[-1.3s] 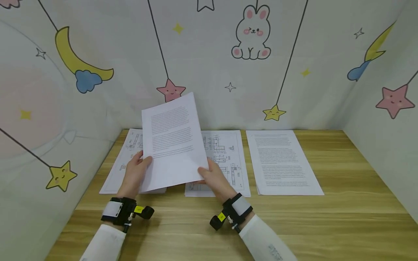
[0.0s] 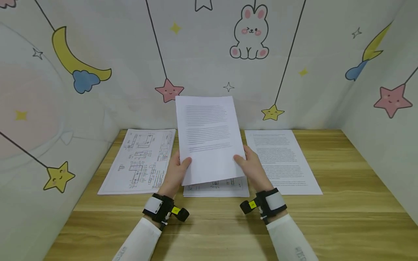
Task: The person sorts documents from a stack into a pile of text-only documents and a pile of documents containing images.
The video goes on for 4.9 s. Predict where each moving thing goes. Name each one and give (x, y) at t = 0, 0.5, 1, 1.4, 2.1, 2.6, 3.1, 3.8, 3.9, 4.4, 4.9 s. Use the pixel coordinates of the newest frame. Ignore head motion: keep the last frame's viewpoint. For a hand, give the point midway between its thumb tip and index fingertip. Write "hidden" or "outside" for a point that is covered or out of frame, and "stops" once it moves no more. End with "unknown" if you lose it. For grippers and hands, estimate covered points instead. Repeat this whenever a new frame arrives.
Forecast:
text-only sheet: (209, 139) (221, 142) (231, 140) (241, 139) (264, 146) (276, 152) (278, 159) stops
left hand: (187, 153) (199, 156) (209, 157) (218, 156) (241, 163) (254, 173) (252, 174) (244, 168) (242, 165) (205, 150) (177, 148)
right hand: (232, 149) (243, 147) (254, 146) (265, 145) (288, 148) (301, 154) (302, 161) (290, 152) (283, 149) (244, 144) (221, 145)

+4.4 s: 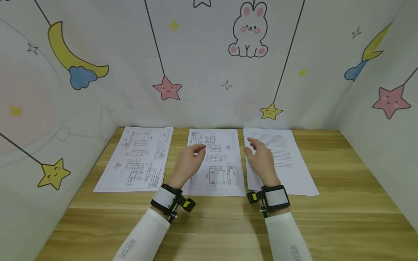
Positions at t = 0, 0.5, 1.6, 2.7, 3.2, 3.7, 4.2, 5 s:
technical drawing sheet: (137, 158) (137, 158) (137, 158) (139, 158) (143, 158) (151, 157) (154, 150) (182, 142)
left hand: (203, 148) (174, 146) (134, 163) (127, 167) (130, 168) (138, 169) (130, 159) (157, 151)
right hand: (242, 143) (218, 144) (168, 165) (159, 166) (167, 164) (165, 166) (171, 162) (202, 156)

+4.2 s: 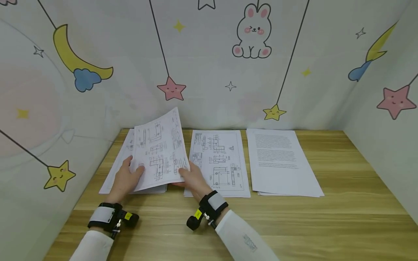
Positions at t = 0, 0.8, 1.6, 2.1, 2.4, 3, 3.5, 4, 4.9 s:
technical drawing sheet: (159, 152) (186, 143) (216, 150) (218, 157) (217, 160) stops
left hand: (134, 160) (161, 152) (190, 156) (193, 162) (193, 162) (192, 166) (188, 172) (182, 161) (144, 157)
right hand: (175, 163) (206, 157) (236, 156) (235, 162) (235, 165) (235, 168) (237, 165) (233, 161) (186, 160)

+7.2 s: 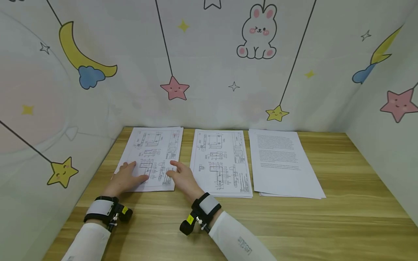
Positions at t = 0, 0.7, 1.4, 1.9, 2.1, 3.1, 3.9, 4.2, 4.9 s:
technical drawing sheet: (150, 158) (152, 158) (155, 151) (162, 144) (170, 144) (214, 138) (220, 155) (220, 158) (219, 161)
left hand: (140, 168) (143, 169) (133, 162) (135, 155) (142, 153) (187, 149) (196, 162) (196, 163) (193, 165)
right hand: (166, 165) (167, 166) (173, 166) (185, 161) (191, 161) (233, 148) (239, 159) (238, 161) (237, 167)

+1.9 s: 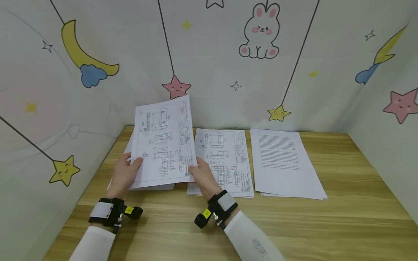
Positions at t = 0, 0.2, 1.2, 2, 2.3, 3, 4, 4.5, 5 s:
technical drawing sheet: (163, 143) (171, 143) (215, 137) (222, 154) (221, 158) stops
left hand: (136, 154) (144, 152) (188, 149) (197, 161) (197, 162) (194, 164) (190, 162) (175, 159) (150, 159)
right hand: (186, 160) (192, 160) (235, 148) (240, 159) (240, 161) (238, 167) (234, 159) (222, 155) (195, 157)

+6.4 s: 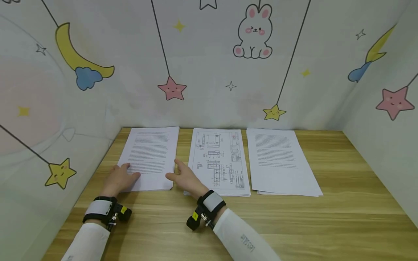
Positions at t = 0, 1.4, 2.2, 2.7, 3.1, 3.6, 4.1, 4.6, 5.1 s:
text-only sheet: (146, 158) (159, 156) (171, 141) (194, 138) (214, 134) (230, 136) (245, 138) (261, 141) (271, 147)
left hand: (133, 169) (142, 169) (143, 152) (169, 151) (189, 149) (205, 150) (217, 151) (232, 154) (242, 158)
right hand: (168, 165) (175, 166) (192, 157) (216, 152) (236, 150) (250, 149) (266, 148) (284, 151) (295, 154)

